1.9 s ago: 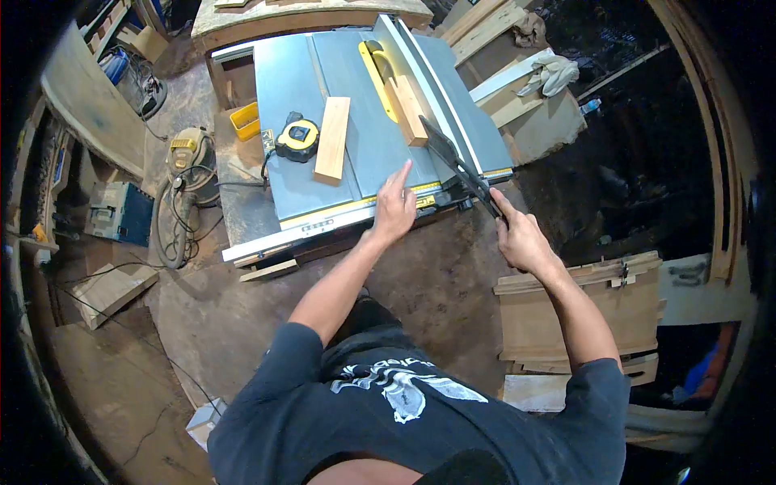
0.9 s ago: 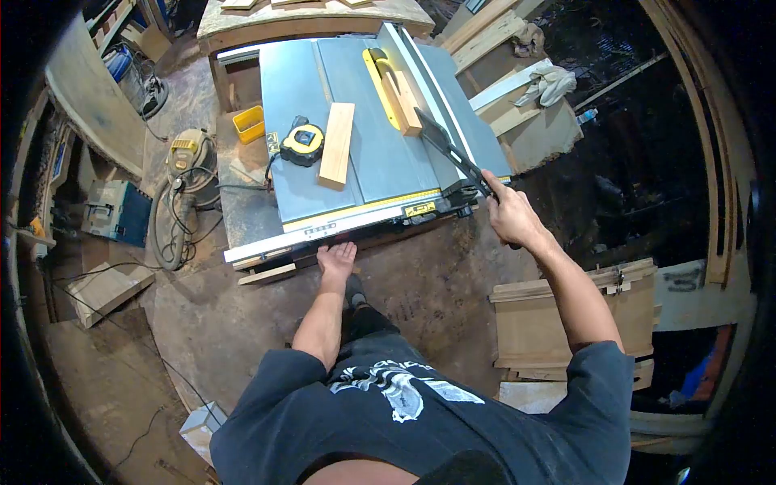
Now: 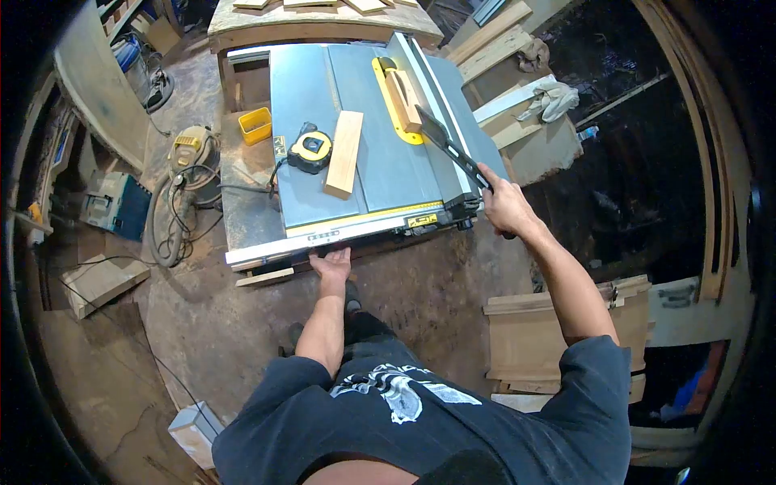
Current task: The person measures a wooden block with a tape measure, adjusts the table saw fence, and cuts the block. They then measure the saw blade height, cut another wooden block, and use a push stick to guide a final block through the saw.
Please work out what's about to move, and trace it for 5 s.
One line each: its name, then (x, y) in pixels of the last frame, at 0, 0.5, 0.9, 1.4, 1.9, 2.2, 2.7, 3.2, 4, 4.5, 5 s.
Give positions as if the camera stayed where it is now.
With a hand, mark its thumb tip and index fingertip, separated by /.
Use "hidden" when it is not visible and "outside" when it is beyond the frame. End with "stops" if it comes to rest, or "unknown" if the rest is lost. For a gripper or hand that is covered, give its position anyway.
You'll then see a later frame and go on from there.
black push stick: (458, 155) (455, 146) (447, 133) (431, 77) (441, 53) (442, 45) (432, 38) (428, 37) (461, 151) (413, 193) (439, 189)
wooden block: (409, 99) (405, 94) (398, 87) (379, 51) (399, 37) (407, 30) (381, 14) (385, 52) (229, 8) (286, 82) (290, 73)
thin wooden offcut strip: hidden hidden hidden (404, 115) (404, 115) (404, 115) (404, 115) (404, 115) (404, 115) (404, 115) (361, 110)
left hand: (309, 249)/(333, 250) (311, 250)/(335, 246) (309, 251)/(334, 249) (276, 286)/(290, 289) (111, 346)/(115, 340) (101, 62)/(104, 54) (350, 17)/(341, 23) (379, 28)/(371, 32) outside (306, 39)/(294, 29) (338, 88)/(355, 81)
right hand: (489, 193)/(485, 170) (485, 182)/(480, 158) (480, 164)/(473, 139) (461, 89)/(445, 80) (458, 57)/(460, 69) (460, 52)/(461, 64) (459, 45)/(443, 43) (460, 46)/(451, 44) (496, 211)/(494, 191) (430, 278)/(437, 266) (427, 262)/(436, 259)

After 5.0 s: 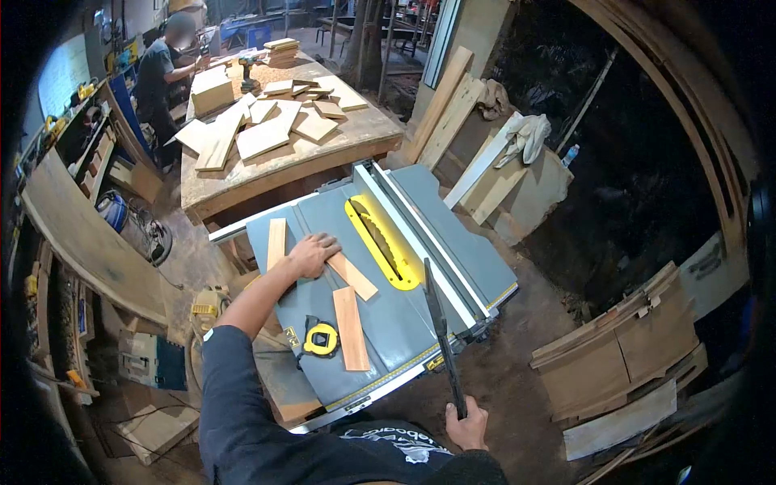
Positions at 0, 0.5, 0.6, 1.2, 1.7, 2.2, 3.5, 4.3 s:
black push stick: (444, 339) (475, 354) (482, 360) (476, 351) (470, 353) (467, 315) (508, 390) (503, 393)
wooden block: (350, 329) (350, 329) (350, 329) (350, 329) (399, 351) (438, 325) (444, 348) (438, 346)
thin wooden offcut strip: (352, 275) (298, 220) (237, 225) (282, 402) (311, 460) stops
left hand: (322, 260)/(335, 246) (281, 253)/(274, 236) (250, 283)/(237, 271) (372, 402)/(338, 397) (430, 386)/(392, 377) (448, 346)/(431, 340) (360, 393)/(371, 385) (424, 379)/(416, 367)
right hand: (450, 408)/(457, 400) (470, 416)/(474, 411) (479, 417)/(483, 413) (488, 407)/(490, 400) (460, 414)/(464, 408) (453, 372)/(468, 355) (554, 412)/(541, 395) (547, 419)/(534, 398)

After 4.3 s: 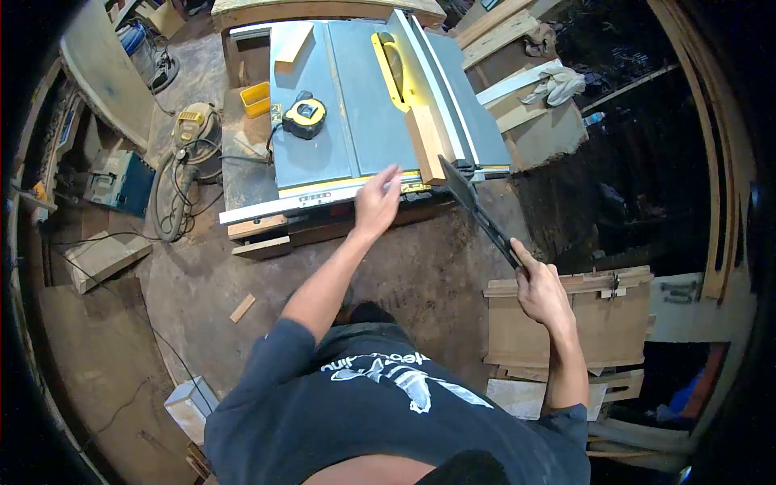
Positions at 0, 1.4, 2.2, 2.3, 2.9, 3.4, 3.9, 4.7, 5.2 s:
black push stick: (483, 218) (466, 177) (459, 159) (457, 155) (456, 146) (455, 138) (451, 128) (450, 117) (447, 110)
wooden block: (427, 144) (420, 116) (411, 101) (412, 99) (408, 91) (406, 85) (404, 78) (403, 68) (403, 64)
left hand: (399, 181)/(393, 171) (422, 132)/(412, 122) (400, 143)/(400, 128) (392, 158)/(394, 141) (324, 224)/(328, 223) (314, 215)/(329, 221) stops
right hand: (523, 274)/(515, 240) (502, 236)/(498, 203) (495, 209)/(490, 178) (494, 205)/(489, 174) (491, 190)/(485, 162) (488, 177)/(482, 151) (485, 165)/(477, 139) (479, 149)/(472, 126) (475, 137)/(467, 115)

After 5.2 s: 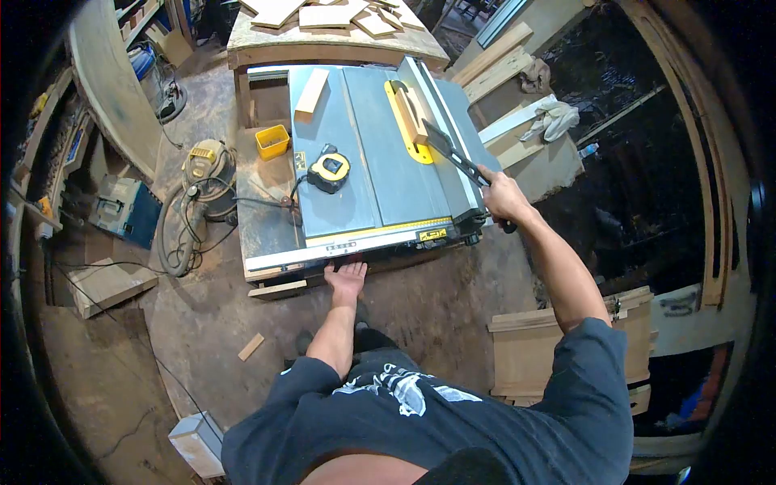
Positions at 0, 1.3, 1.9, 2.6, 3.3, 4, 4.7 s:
black push stick: (463, 165) (442, 91) (404, 67) (377, 75) (387, 187) (376, 169) (479, 160)
wooden block: (417, 115) (396, 72) stops
thin wooden offcut strip: hidden (406, 112) (406, 112) (406, 112) (406, 112) (399, 105) (355, 99)
left hand: (329, 263)/(347, 263) (184, 363)/(183, 359) (164, 322)/(166, 320) (174, 330)/(172, 326) (181, 271)/(181, 265) (183, 287)/(183, 282) (186, 186)/(182, 174)
right hand: (489, 190)/(481, 169) (466, 94)/(457, 97) (432, 58)/(421, 58) (391, 78)/(390, 73) (403, 199)/(403, 193) (384, 186)/(387, 178) (476, 186)/(486, 173)

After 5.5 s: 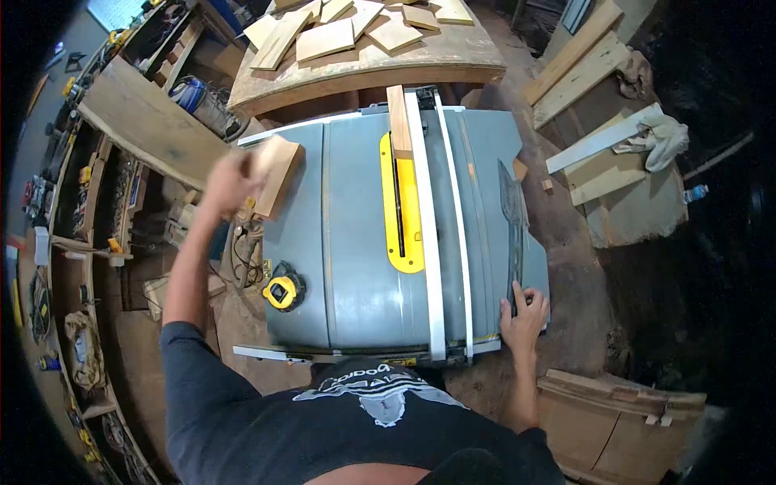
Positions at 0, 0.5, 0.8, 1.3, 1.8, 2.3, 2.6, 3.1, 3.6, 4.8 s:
black push stick: (514, 230) (515, 247) stops
wooden block: (399, 121) (398, 123) (399, 113) (372, 160) (351, 324) (375, 335) (398, 327) (415, 322) stops
table saw rip fence: (441, 224) (441, 224) (441, 224) (441, 224) (446, 237) (447, 245) (445, 245) (442, 259) (433, 268) (441, 254)
left hand: (265, 181)/(253, 164) (402, 100)/(384, 110) (399, 90)/(394, 93) (379, 140)/(355, 105) (363, 339)/(334, 315) (361, 365)/(356, 356) (392, 364)/(394, 375) (421, 344)/(403, 321) (420, 345)/(399, 317) (419, 341)/(402, 313)
right hand: (506, 302)/(516, 283) (491, 346)/(502, 336) (481, 356)/(485, 354) (465, 361)/(486, 352) (475, 357)/(472, 349) (476, 353)/(468, 349) (478, 349)/(467, 346) (480, 357)/(472, 343) (524, 294)/(517, 283) (455, 358)/(458, 351)

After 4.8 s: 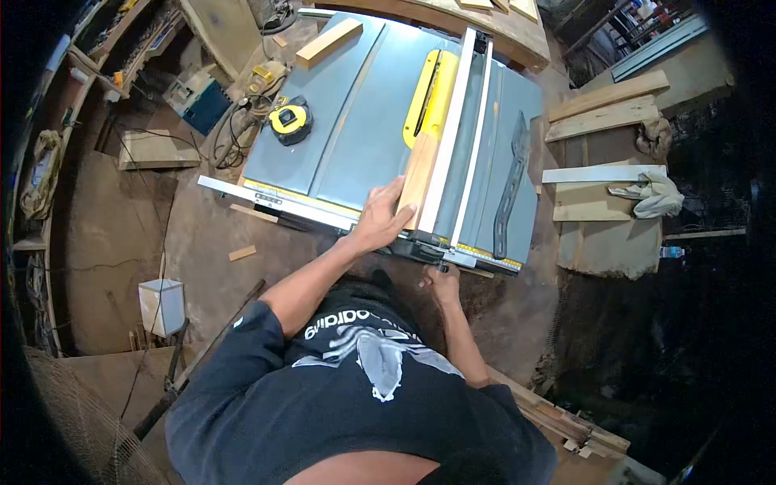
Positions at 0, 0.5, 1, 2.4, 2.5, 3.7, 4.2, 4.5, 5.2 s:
wooden block: (418, 181) (415, 178) (412, 174) (318, 171) (308, 166) (306, 160) (302, 159) (311, 158) (339, 163)
left hand: (412, 208)/(403, 177) (409, 212)/(398, 176) (403, 216)/(397, 172) (304, 152)/(339, 163) (295, 151)/(327, 157) (315, 180)/(328, 144) (313, 179)/(323, 143) (320, 175)/(331, 141) (339, 175)/(358, 151)
right hand: (424, 267)/(429, 263) (429, 269)/(434, 265) (431, 269)/(434, 267) (348, 234)/(343, 229) (357, 237)/(356, 232) (346, 239)/(352, 235) (342, 236)/(348, 234) (342, 240)/(346, 237) (352, 242)/(355, 239)

